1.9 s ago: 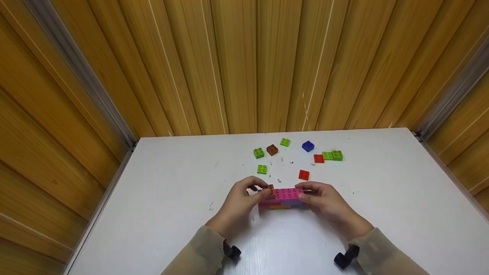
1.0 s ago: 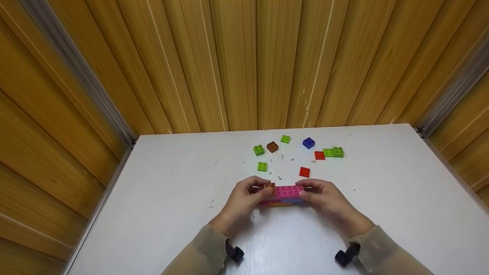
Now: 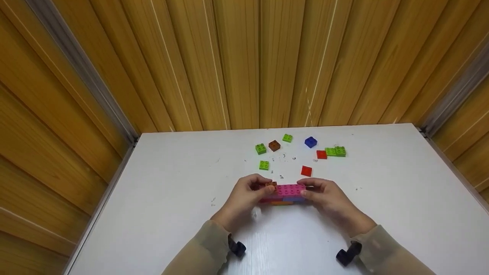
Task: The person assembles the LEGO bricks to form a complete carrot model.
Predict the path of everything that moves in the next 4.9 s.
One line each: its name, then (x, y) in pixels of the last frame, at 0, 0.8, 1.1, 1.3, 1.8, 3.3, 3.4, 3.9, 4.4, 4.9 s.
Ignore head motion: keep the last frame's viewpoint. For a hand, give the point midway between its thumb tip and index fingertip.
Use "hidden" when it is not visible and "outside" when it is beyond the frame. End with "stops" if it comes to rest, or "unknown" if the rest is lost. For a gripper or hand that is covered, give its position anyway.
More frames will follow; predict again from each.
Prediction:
lime green square LEGO brick: (340, 151) (340, 151) (340, 151) (340, 151) (340, 151) (340, 150) (339, 150) (329, 158) (310, 172) (300, 177)
right hand: (302, 190) (302, 190) (314, 180) (330, 166) (349, 149) (347, 152) (346, 152) (334, 159) (313, 174) (304, 178)

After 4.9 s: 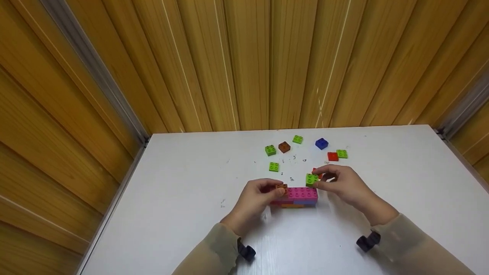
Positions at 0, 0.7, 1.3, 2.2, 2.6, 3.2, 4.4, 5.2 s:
lime green square LEGO brick: (312, 180) (306, 189) (306, 189) (306, 189) (306, 189) (306, 189) (310, 190) (306, 189)
right hand: (316, 181) (311, 189) (308, 189) (308, 190) (307, 190) (308, 191) (313, 187) (307, 190)

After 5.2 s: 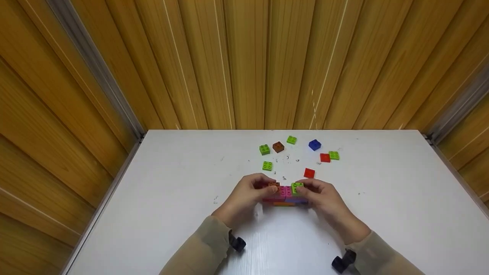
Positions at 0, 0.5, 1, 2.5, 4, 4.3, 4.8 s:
lime green square LEGO brick: (264, 150) (264, 150) (264, 150) (271, 156) (286, 185) stops
left hand: (281, 189) (281, 187) (266, 155) (273, 161) (288, 189) stops

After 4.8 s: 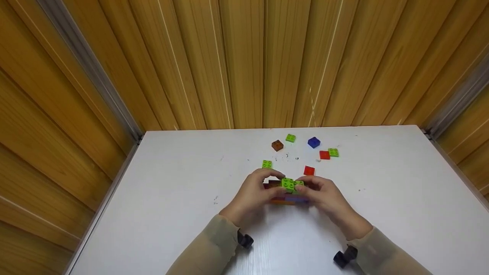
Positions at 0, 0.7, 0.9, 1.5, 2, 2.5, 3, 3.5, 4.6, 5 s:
left hand: (290, 186) (290, 188) (290, 185) (288, 188) (288, 188) (288, 188) (289, 188) (289, 188) (273, 147) (280, 147)

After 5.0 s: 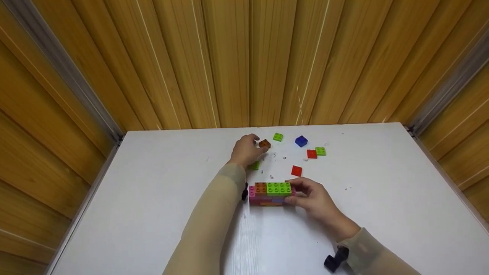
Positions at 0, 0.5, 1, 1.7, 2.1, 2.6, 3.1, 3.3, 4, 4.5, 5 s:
brown square LEGO brick: (264, 144) (265, 145) (263, 145) (251, 145) (249, 160) (257, 176) (261, 185) (264, 185) stops
left hand: (267, 147) (266, 148) (265, 150) (253, 151) (252, 164) (259, 179) (264, 188) (266, 187) (274, 186) stops

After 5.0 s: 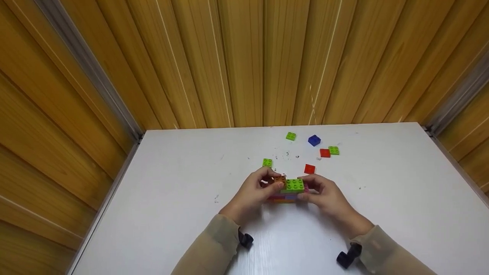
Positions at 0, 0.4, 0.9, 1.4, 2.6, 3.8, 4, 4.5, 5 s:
blue square LEGO brick: (314, 141) (314, 141) (314, 141) (314, 141) (312, 141) (300, 166) (300, 169) (295, 178) (292, 182)
right hand: (302, 190) (307, 184) (328, 154) (326, 133) (317, 143) (306, 168) (305, 171) (300, 180) (296, 183)

